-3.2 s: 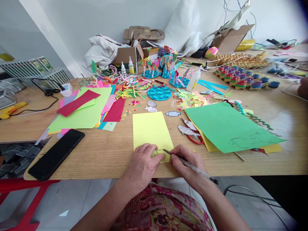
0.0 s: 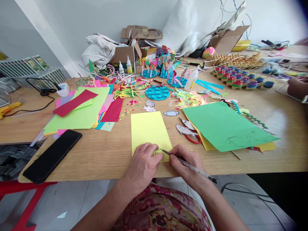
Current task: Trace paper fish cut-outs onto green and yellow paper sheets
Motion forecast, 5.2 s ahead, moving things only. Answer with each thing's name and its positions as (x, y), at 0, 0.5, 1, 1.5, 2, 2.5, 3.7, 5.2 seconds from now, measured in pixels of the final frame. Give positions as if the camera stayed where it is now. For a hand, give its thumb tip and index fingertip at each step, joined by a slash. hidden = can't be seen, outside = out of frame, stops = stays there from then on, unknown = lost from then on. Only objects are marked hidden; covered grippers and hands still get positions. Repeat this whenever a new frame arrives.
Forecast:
clear pen with black grip: (190, 166) (190, 166) (194, 164) (192, 164) (191, 165) (190, 165) (192, 165) (197, 178)
right hand: (171, 155)/(170, 158) (172, 155)/(170, 158) (174, 154)/(172, 156) (172, 154)/(171, 157) (172, 155)/(170, 157) (172, 155)/(171, 158) (173, 155)/(172, 159) (173, 166)/(172, 170)

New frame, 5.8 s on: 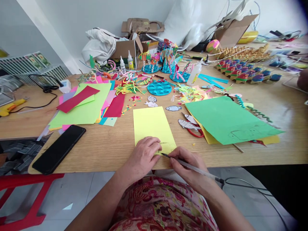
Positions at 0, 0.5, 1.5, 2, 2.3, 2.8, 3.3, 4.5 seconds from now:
clear pen with black grip: (193, 167) (192, 168) (199, 169) (200, 169) (210, 165) (194, 168) stops
right hand: (171, 158)/(170, 161) (171, 158)/(169, 161) (178, 159)/(175, 162) (178, 158)/(177, 162) (181, 156)/(181, 159) (172, 159)/(171, 161) (172, 158)/(170, 161) (173, 159)/(172, 163)

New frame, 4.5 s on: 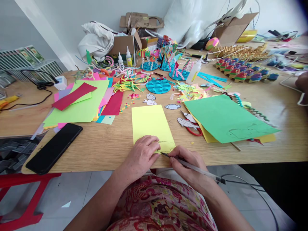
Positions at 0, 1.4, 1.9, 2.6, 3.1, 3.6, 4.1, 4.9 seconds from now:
clear pen with black grip: (193, 167) (196, 167) (194, 167) (196, 166) (194, 166) (194, 166) (195, 166) (199, 164)

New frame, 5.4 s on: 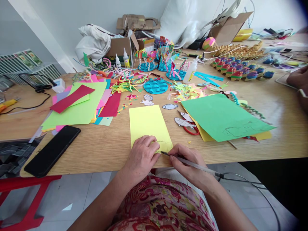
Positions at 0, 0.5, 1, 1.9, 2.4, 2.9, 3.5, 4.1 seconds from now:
clear pen with black grip: (193, 164) (193, 165) (194, 164) (194, 164) (193, 165) (195, 164) (216, 160) (227, 194)
left hand: (157, 153)/(159, 152) (157, 152)/(159, 151) (157, 153)/(159, 151) (157, 153)/(159, 151) (157, 153)/(159, 151) (157, 154)/(159, 151) (157, 152)/(159, 151) (130, 156)/(134, 153)
right hand: (171, 156)/(171, 159) (172, 156)/(172, 160) (172, 156)/(172, 159) (173, 156)/(173, 159) (173, 156)/(173, 160) (174, 156)/(174, 160) (195, 154)/(195, 158) (209, 188)/(197, 192)

